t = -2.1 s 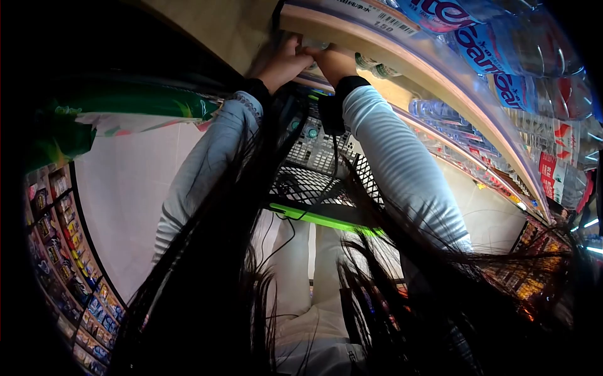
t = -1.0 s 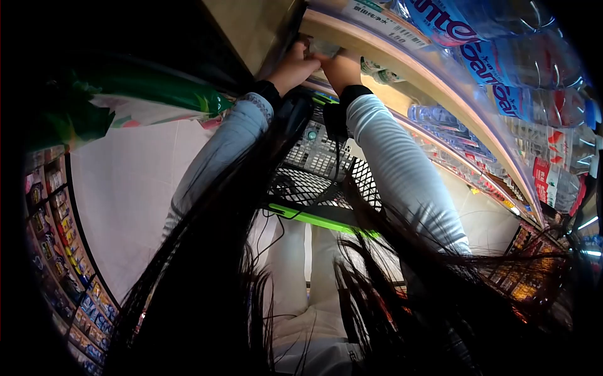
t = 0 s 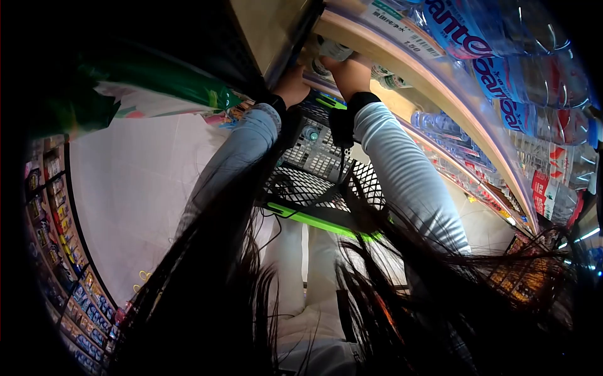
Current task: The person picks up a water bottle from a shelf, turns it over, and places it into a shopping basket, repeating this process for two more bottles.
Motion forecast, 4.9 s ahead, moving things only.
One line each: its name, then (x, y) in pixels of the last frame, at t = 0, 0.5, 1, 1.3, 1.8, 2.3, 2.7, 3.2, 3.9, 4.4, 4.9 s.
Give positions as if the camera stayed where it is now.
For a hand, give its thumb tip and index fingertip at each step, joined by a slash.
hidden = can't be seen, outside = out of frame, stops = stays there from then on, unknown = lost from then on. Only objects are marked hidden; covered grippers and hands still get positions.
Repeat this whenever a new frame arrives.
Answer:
green-capped clear water bottle: (333, 49) (333, 53) (337, 65) stops
green-capped clear water bottle: hidden hidden (315, 135) (315, 135) (310, 132) (362, 194) (429, 306) (417, 330) (373, 356) (370, 369) outside
left hand: (305, 84)/(307, 66) (301, 102)/(297, 85) (290, 177)/(287, 175) (287, 148)/(281, 143) (296, 155)/(292, 148) (348, 193)/(354, 184) unknown
right hand: (323, 57)/(339, 44) (316, 63)/(341, 46) (333, 173)/(330, 174) (323, 168)/(327, 168) (307, 136)/(317, 134) (354, 198)/(362, 173) (425, 283)/(432, 266) (420, 308)/(429, 293) (386, 334)/(395, 321) (387, 348)/(396, 336) (381, 375)/(390, 364)

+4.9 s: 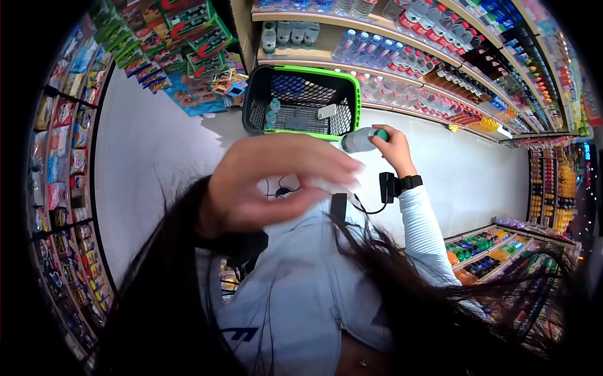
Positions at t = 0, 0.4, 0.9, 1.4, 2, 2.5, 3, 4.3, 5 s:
green-capped clear water bottle: (362, 140) (333, 138) (283, 102) (294, 112) (277, 114) (282, 139) (270, 124) (337, 63) (294, 37)
left hand: (314, 192)/(342, 181) (328, 163)/(315, 122) (310, 121)/(307, 106) (265, 106)/(292, 86) (281, 99)/(273, 86) (249, 96)/(271, 92) (226, 95)/(243, 92) (351, 56)/(344, 47) (304, 36)/(294, 29)
right hand: (372, 139)/(374, 130) (343, 138)/(341, 121) (314, 162)/(317, 105) (330, 171)/(304, 139) (306, 168)/(304, 123) (323, 176)/(297, 151) (311, 152)/(309, 124) (332, 75)/(330, 65) (295, 41)/(295, 32)

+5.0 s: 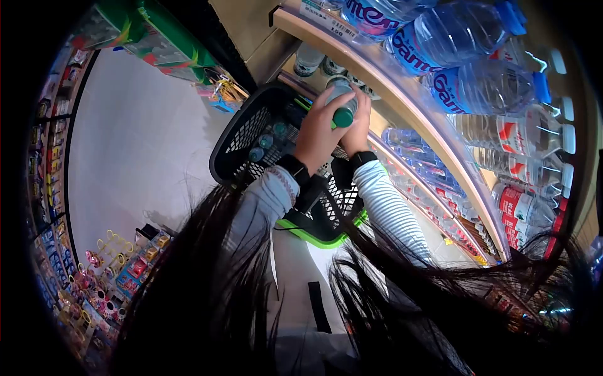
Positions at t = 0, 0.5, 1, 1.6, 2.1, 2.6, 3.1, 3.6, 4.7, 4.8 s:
green-capped clear water bottle: (341, 100) (336, 83) (333, 78) stops
green-capped clear water bottle: (280, 131) (280, 131) (280, 131) (280, 131) (280, 131) (278, 129) (292, 155) (236, 339) outside outside
left hand: (354, 122)/(349, 94) (347, 88)/(339, 71) (343, 77)/(330, 67) (309, 172)/(304, 168) (268, 173)/(267, 167) (262, 184)/(262, 178) (274, 217)/(274, 209) (244, 311)/(238, 281) outside outside
right hand: (339, 105)/(352, 86) (326, 90)/(335, 79) (327, 80)/(332, 76) (321, 106)/(335, 93) (289, 151)/(294, 155) (278, 128)/(285, 131) (305, 164)/(312, 157) (228, 333)/(227, 312) outside outside

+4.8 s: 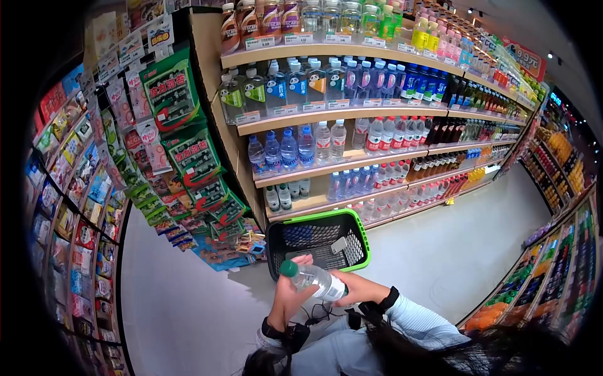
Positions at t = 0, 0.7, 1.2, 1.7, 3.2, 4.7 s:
green-capped clear water bottle: (315, 281) (313, 305) (307, 292) (300, 310) (298, 295) (354, 204)
left hand: (319, 287)/(304, 255) (309, 297)/(309, 296) (292, 287)/(289, 278) (273, 308)/(282, 301) (249, 275)/(256, 279) (364, 202)/(359, 202)
right hand: (336, 305)/(323, 279) (334, 319)/(315, 290) (338, 311)/(322, 279) (337, 332)/(311, 299) (334, 301)/(322, 292) (357, 222)/(345, 206)

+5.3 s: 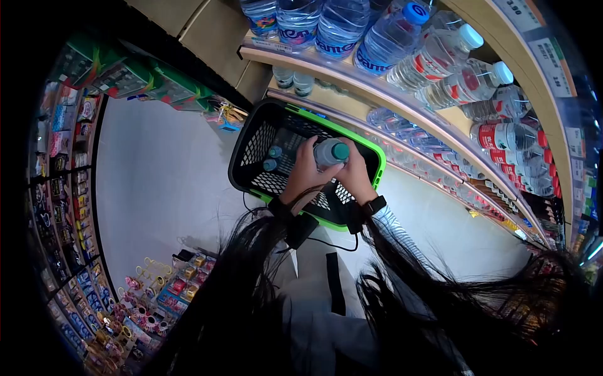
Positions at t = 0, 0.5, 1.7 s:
green-capped clear water bottle: (330, 153) (332, 94) (322, 86)
left hand: (338, 166)/(315, 136) (339, 107)/(327, 94) (312, 148)/(312, 145)
right hand: (323, 168)/(336, 142) (326, 101)/(335, 88) (318, 112)/(332, 104)

